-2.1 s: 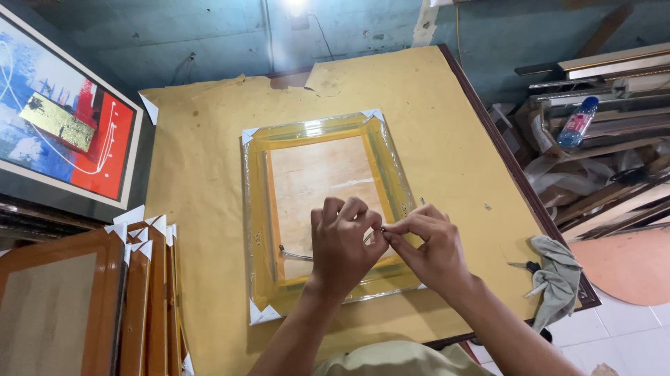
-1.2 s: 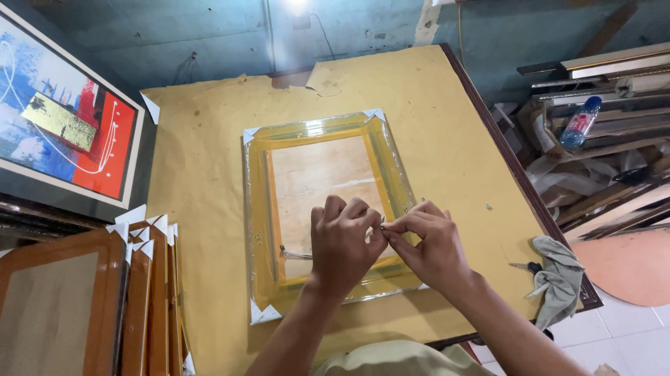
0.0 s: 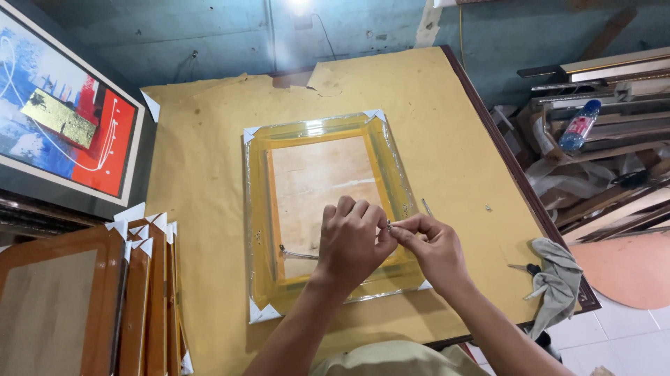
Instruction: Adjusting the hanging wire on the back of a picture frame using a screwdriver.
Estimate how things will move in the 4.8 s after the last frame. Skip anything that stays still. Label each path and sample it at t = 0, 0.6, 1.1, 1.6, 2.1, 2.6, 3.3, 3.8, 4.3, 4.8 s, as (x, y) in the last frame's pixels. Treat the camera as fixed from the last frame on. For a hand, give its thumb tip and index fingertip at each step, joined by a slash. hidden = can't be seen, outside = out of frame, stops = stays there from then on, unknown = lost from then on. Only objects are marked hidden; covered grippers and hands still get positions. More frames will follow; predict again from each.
small metal ring hanger: (388, 225) (386, 223) (388, 223) (387, 227) (399, 227) (399, 232) (395, 245) (400, 245) (396, 233) (398, 234)
left hand: (381, 232)/(379, 229) (375, 232)/(374, 229) (380, 229)/(383, 224) (377, 225)/(380, 225) (388, 234)/(388, 235) (389, 234)/(389, 232) (389, 248)/(385, 247) (395, 247)/(393, 241) (385, 229)/(388, 232) (377, 234)/(377, 224)
right hand: (393, 231)/(391, 228) (387, 230)/(391, 225) (396, 225)/(389, 225) (394, 231)/(395, 231) (406, 229)/(426, 238) (402, 227)/(427, 250) (397, 241)/(421, 262) (409, 237)/(431, 265) (399, 236)/(423, 255) (401, 236)/(423, 254)

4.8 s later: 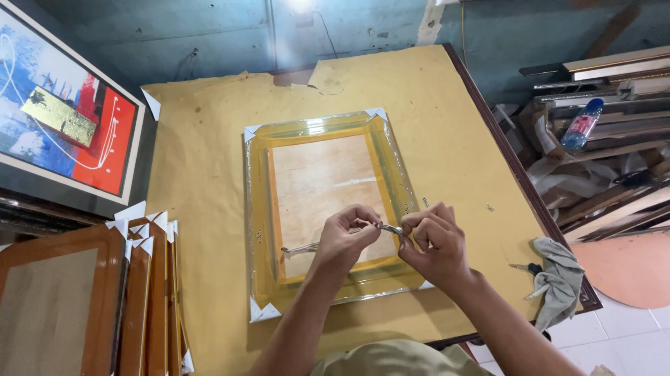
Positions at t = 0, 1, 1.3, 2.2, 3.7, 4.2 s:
grey hanging cord: (308, 249) (363, 212) (363, 214) (366, 231) (362, 237) (362, 224)
small metal ring hanger: (400, 231) (383, 219) (382, 215) (385, 223) (396, 221) (392, 222)
left hand: (379, 231)/(379, 221) (363, 212)/(368, 214) (366, 211)/(372, 208) (374, 225)/(372, 225) (344, 215)/(339, 214) (369, 230)/(364, 226)
right hand: (403, 233)/(426, 252) (395, 231)/(385, 217) (394, 216)/(383, 205) (387, 228)/(390, 227) (399, 223)/(401, 223) (395, 224)/(397, 225)

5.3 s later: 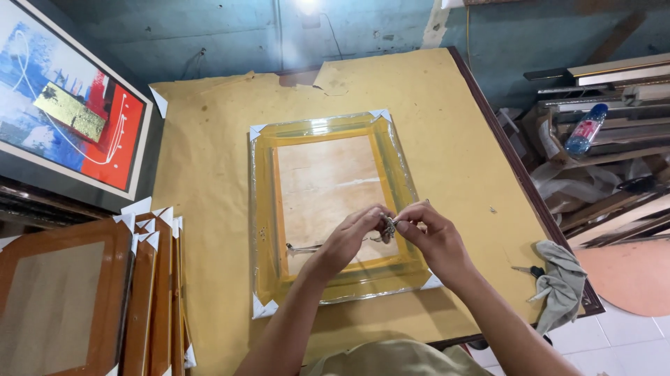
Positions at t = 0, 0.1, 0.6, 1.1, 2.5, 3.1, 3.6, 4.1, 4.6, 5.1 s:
grey hanging cord: (381, 234) (383, 227) (382, 232) (376, 240) (302, 218) (307, 219) (374, 221) (356, 205) (356, 193) (426, 168)
small metal ring hanger: (289, 247) (289, 247) (289, 247) hidden (359, 251) (375, 243) (340, 228) (303, 224) (287, 210) (295, 211)
left hand: (379, 208)/(396, 222) (378, 210)/(379, 228) (373, 225)/(372, 217) (373, 214)/(367, 205) (358, 259)/(352, 243) (376, 248)/(372, 228) (336, 228)/(314, 210) (301, 225)/(281, 215) (284, 209)/(261, 206) (295, 210)/(279, 207)
right hand: (399, 223)/(397, 221) (400, 225)/(397, 224) (401, 228)/(399, 227) (408, 223)/(412, 227) (372, 253)/(369, 237) (379, 245)/(382, 235) (421, 213)/(434, 212) (441, 181)/(448, 183) (443, 165)/(452, 164) (385, 183)/(382, 181)

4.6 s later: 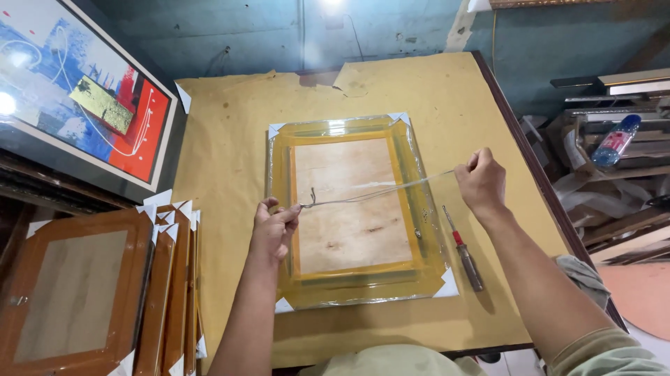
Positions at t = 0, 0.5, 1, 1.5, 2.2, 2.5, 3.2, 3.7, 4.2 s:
grey hanging cord: (372, 194) (444, 173) (395, 182) (380, 198) stops
small metal ring hanger: (301, 207) (309, 208) (342, 217) (379, 234) (383, 230) (383, 229) (384, 235) (388, 235) (391, 237)
left hand: (299, 206)/(277, 202) (310, 208)/(295, 203) (342, 222)/(324, 212) (382, 241)/(372, 225) (374, 238)/(365, 232) (377, 230)/(365, 240) (381, 237)/(376, 241) (378, 239)/(368, 230) (381, 233)/(361, 228)
right hand: (462, 170)/(471, 169) (402, 186)/(398, 183) (354, 202)/(343, 205) (385, 234)/(378, 234) (384, 226)/(379, 230) (390, 232)/(385, 235) (388, 236)/(383, 244) (394, 236)/(392, 243) (394, 241)/(394, 246)

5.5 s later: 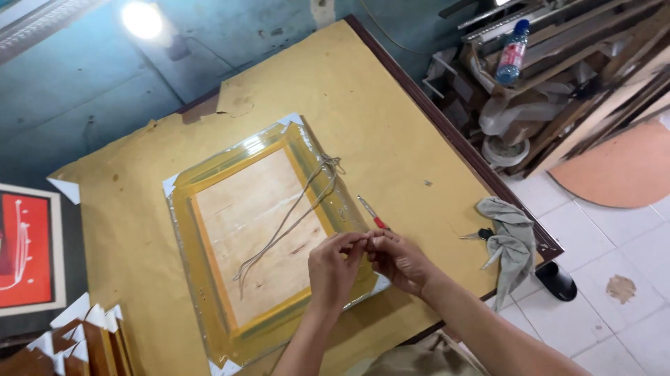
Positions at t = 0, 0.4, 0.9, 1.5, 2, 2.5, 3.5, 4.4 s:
small metal ring hanger: (367, 238) (430, 197) (434, 180) (374, 235) (297, 287) (284, 292) (320, 269) (347, 241)
left hand: (365, 241)/(367, 237) (401, 201)/(405, 199) (411, 210)/(413, 205) (365, 237)/(368, 240) (297, 292)/(295, 294) (286, 291)/(279, 283) (321, 271)/(308, 254) (310, 272)/(303, 259)
right hand: (370, 244)/(368, 238) (433, 202)/(430, 197) (447, 191)/(436, 182) (381, 241)/(374, 230) (299, 293)/(299, 288) (291, 295)/(284, 284) (325, 279)/(322, 264) (351, 245)/(349, 242)

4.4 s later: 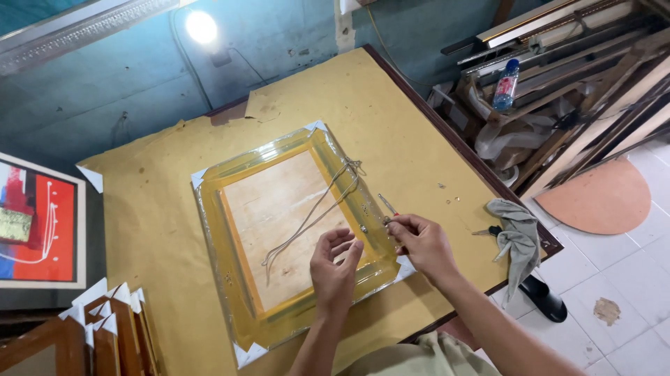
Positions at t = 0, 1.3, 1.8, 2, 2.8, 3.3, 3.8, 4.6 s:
small metal ring hanger: (386, 221) (460, 200) (456, 204) (456, 204) (456, 204) (456, 204) (456, 204) hidden
left hand: (359, 242)/(350, 233) (344, 250)/(344, 247) (343, 258)/(346, 255) (339, 259)/(342, 258) (349, 255)/(352, 254) (345, 254)/(349, 254) (342, 255)/(345, 255) (358, 257)/(363, 257)
right hand: (390, 225)/(386, 224) (465, 194)/(466, 195) (361, 228)/(360, 217) (362, 229)/(366, 231) (364, 239)/(367, 238) (362, 239)/(361, 236) (377, 226)/(376, 216) (455, 210)/(453, 210)

